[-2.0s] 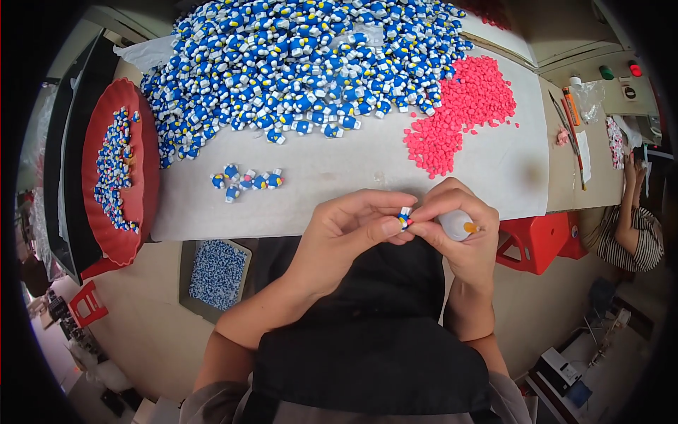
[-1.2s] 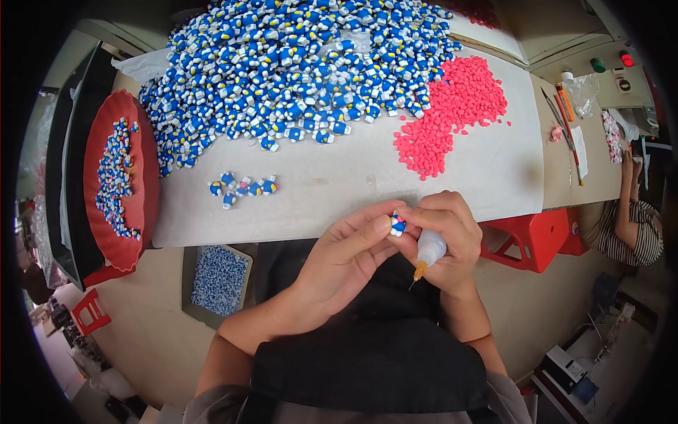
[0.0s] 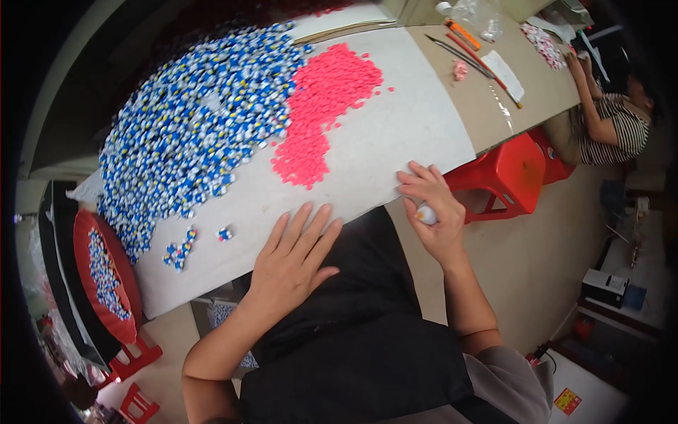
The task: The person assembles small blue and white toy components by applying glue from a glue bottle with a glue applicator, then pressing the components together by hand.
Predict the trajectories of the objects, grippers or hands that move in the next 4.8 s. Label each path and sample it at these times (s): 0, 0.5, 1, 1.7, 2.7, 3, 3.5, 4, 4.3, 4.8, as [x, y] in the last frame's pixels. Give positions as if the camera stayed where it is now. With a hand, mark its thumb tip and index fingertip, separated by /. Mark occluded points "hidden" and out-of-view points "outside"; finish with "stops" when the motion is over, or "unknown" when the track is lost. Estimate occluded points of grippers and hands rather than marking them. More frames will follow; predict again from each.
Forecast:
glue bottle with orange needle tip: [426, 214] [458, 188] [397, 203] [328, 87] [287, 215] [277, 257] [266, 283] [270, 267] [270, 275] [255, 300]
small blue and white toy figure: hidden hidden hidden hidden [177, 229] [185, 244] [203, 272] [195, 275] [202, 266] [201, 274]
pile of small pink pieces: [320, 106] [320, 106] [320, 106] [309, 104] [286, 170] stops
left hand: [331, 273]/[338, 226] [389, 251]/[394, 190] [326, 274]/[329, 242] [286, 197]/[275, 151] [179, 233]/[171, 225] [186, 248]/[179, 235] [198, 279]/[201, 257] [198, 280]/[197, 272] [203, 273]/[202, 257] [197, 283]/[200, 261]
right hand: [410, 198]/[407, 186] [445, 175]/[445, 161] [386, 194]/[372, 179] [311, 92]/[301, 82] [274, 223]/[276, 192] [282, 271]/[266, 236] [260, 306]/[282, 256] [267, 285]/[284, 239] [264, 295]/[289, 249] [248, 325]/[266, 288]

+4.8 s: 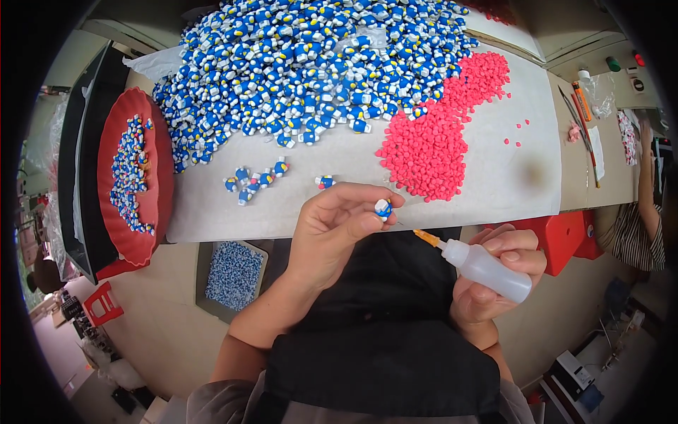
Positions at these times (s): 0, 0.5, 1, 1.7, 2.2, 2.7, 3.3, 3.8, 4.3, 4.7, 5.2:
glue bottle with orange needle tip: [484, 269] [467, 264] [575, 163] [550, 168] [464, 244] [456, 243] [440, 264] [451, 273] [449, 277] [451, 265] [502, 254]
small blue and white toy figure: [383, 210] [391, 210] [325, 172] [370, 194] [400, 223] [405, 231] [406, 226] [344, 197] [272, 188] stops
small blue and white toy figure: hidden hidden hidden hidden hidden hidden hidden hidden hidden [253, 163] [379, 211]
tiny pink piece: [518, 125] [518, 125] [518, 125] [512, 154] [412, 236] [411, 238] hidden hidden hidden hidden hidden
left hand: [379, 221]/[382, 192] [379, 221]/[389, 195] [350, 177]/[356, 147] [354, 204]/[366, 176] [385, 238]/[397, 209] [392, 246]/[405, 219] [392, 233]/[410, 215] [313, 211]/[321, 197] [245, 172]/[250, 158] [247, 173]/[252, 158] [371, 221]/[380, 192]
right hand: [458, 297]/[505, 259] [435, 286]/[487, 257] [557, 153]/[567, 145] [522, 155]/[524, 151] [412, 246]/[422, 234] [409, 247]/[416, 237] [400, 245]/[413, 223] [402, 262]/[430, 228] [402, 264]/[426, 234] [438, 279]/[460, 238] [499, 278]/[517, 232]

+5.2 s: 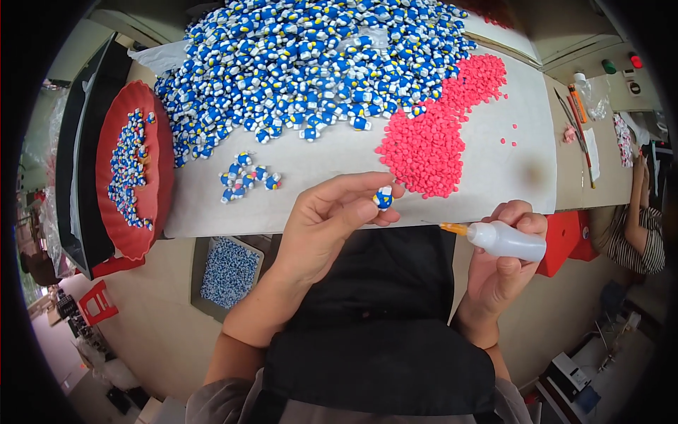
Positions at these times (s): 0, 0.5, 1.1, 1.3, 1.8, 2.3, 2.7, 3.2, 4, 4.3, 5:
glue bottle with orange needle tip: [503, 241] [484, 258] [516, 227] [548, 175] [538, 123] [518, 210] [458, 231] [442, 243] [460, 246] [465, 242] [513, 249]
small blue and white toy figure: [383, 198] [390, 211] [366, 197] [359, 191] [383, 204] [398, 209] [401, 221] [405, 223] [290, 175] stops
small blue and white toy figure: hidden hidden hidden hidden hidden hidden hidden hidden hidden [294, 147] [403, 207]
tiny pink piece: [514, 126] [514, 126] [514, 126] [514, 126] [495, 155] [458, 203] [408, 229] [404, 224] hidden hidden hidden
left hand: [376, 208]/[385, 180] [390, 228]/[395, 194] [392, 204]/[393, 173] [396, 199]/[396, 168] [409, 212]/[412, 179] [401, 222]/[409, 190] [387, 238]/[396, 204] [387, 233]/[398, 204] [284, 195]/[283, 171] [306, 155]/[288, 147] [401, 225]/[405, 195]
right hand: [502, 262]/[517, 220] [458, 280]/[501, 249] [497, 238]/[533, 216] [532, 177]/[550, 158] [532, 126]/[532, 120] [468, 206]/[477, 196] [402, 239]/[407, 226] [393, 242]/[400, 220] [414, 238]/[444, 192] [447, 250]/[475, 215] [519, 267]/[533, 229]

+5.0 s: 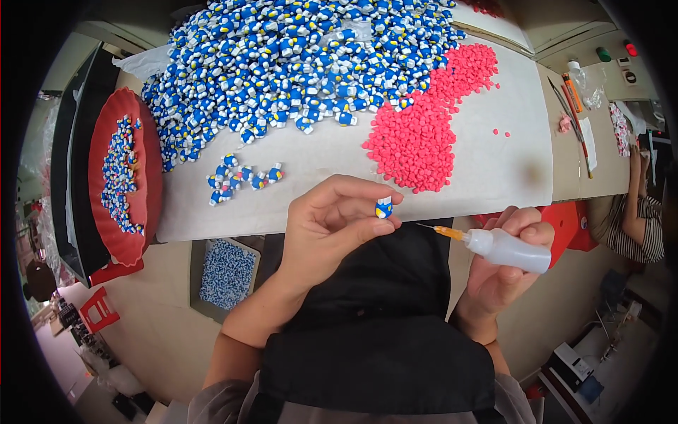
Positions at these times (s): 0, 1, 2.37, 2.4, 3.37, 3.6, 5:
glue bottle with orange needle tip: [504, 250] [543, 194] [442, 228] [441, 227] [409, 240] [410, 237] [425, 265]
small blue and white toy figure: [383, 208] [363, 192] [380, 215] [382, 215] [317, 169] [323, 170] [400, 221]
tiny pink piece: [507, 134] [507, 134] [391, 221] [390, 222] hidden hidden [397, 223]
left hand: [383, 227]/[385, 195] [391, 206]/[387, 172] [355, 234]/[359, 199] [355, 235]/[358, 200] [300, 193]/[292, 159] [302, 194]/[294, 160] [376, 235]/[390, 208]
right hand: [511, 271]/[527, 227] [528, 195]/[550, 184] [382, 232]/[395, 218] [378, 233]/[392, 220] [397, 223]/[396, 213] [399, 222]/[399, 211] [385, 240]/[395, 217]

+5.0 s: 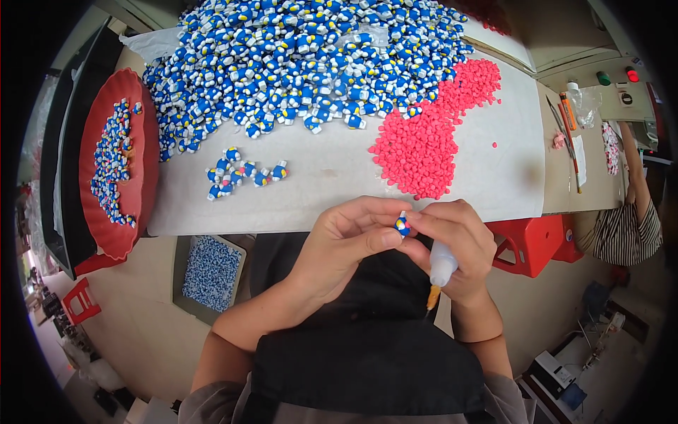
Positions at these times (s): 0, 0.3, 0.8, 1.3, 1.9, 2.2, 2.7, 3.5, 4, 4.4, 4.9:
glue bottle with orange needle tip: [442, 265] [438, 265] [462, 236] [471, 237] [465, 210] [482, 241] [492, 334] [503, 239] [509, 245] [486, 261] [464, 264]
small blue and white toy figure: [403, 224] [399, 224] [310, 161] [306, 166] stops
small blue and white toy figure: hidden hidden hidden hidden [392, 231] hidden hidden [400, 195] [404, 195] [404, 206] [395, 211]
left hand: [395, 235]/[408, 209] [391, 239]/[406, 213] [297, 181]/[307, 157] [289, 140]/[296, 131] [361, 213]/[383, 198] [378, 218]/[387, 201] [399, 330]/[406, 318] [401, 207]/[410, 180] [403, 212]/[410, 181] [402, 219]/[412, 189] [394, 222]/[405, 195]
right hand: [401, 241]/[416, 217] [395, 244]/[407, 221] [418, 229]/[440, 191] [460, 252]/[473, 214] [462, 225]/[472, 187] [480, 253]/[494, 217] [489, 346]/[505, 312] [501, 254]/[513, 219] [511, 262]/[523, 230] [458, 276]/[505, 254] [433, 275]/[483, 260]

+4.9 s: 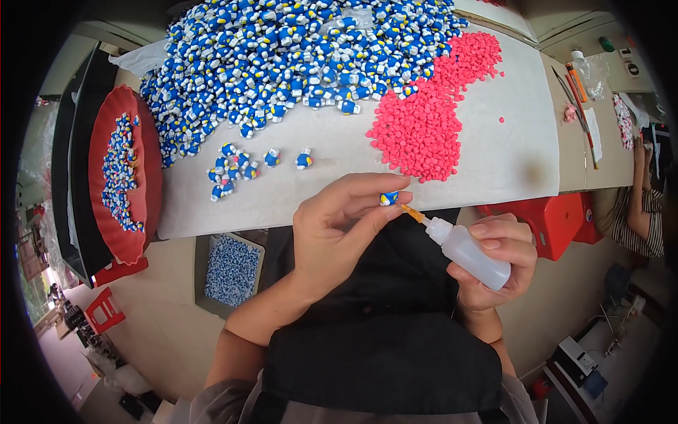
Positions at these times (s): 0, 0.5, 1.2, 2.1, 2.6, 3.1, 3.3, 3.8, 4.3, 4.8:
glue bottle with orange needle tip: [467, 252] [545, 156] [527, 137] [443, 216] [437, 258] [452, 239] [510, 190] [534, 34] [503, 54] [536, 118]
small blue and white toy figure: [389, 198] [387, 167] [380, 180] [384, 221] [387, 226] [400, 211] [372, 170] hidden hidden hidden
pile of small pink pieces: [428, 114] [428, 114] [428, 114] [428, 114] [428, 114] [428, 114] [428, 114] [428, 114] [434, 112] [443, 110]
tiny pink piece: [501, 119] [501, 119] [490, 123] [408, 216] [407, 215] [404, 199] hidden hidden hidden hidden
left hand: [390, 210]/[398, 180] [389, 182]/[389, 148] [373, 195]/[377, 158] [376, 239]/[386, 197] [379, 236]/[394, 201] [391, 217]/[405, 185] [361, 181]/[372, 151] [368, 170]/[378, 136] [324, 125]/[340, 106] [345, 125]/[351, 107]
right hand: [433, 266]/[488, 248] [531, 157]/[550, 142] [502, 129]/[508, 125] [395, 229]/[398, 219] [385, 244]/[399, 217] [399, 234]/[410, 195] [460, 192]/[478, 142] [522, 28]/[517, 20] [473, 44]/[465, 36] [505, 104]/[514, 85]

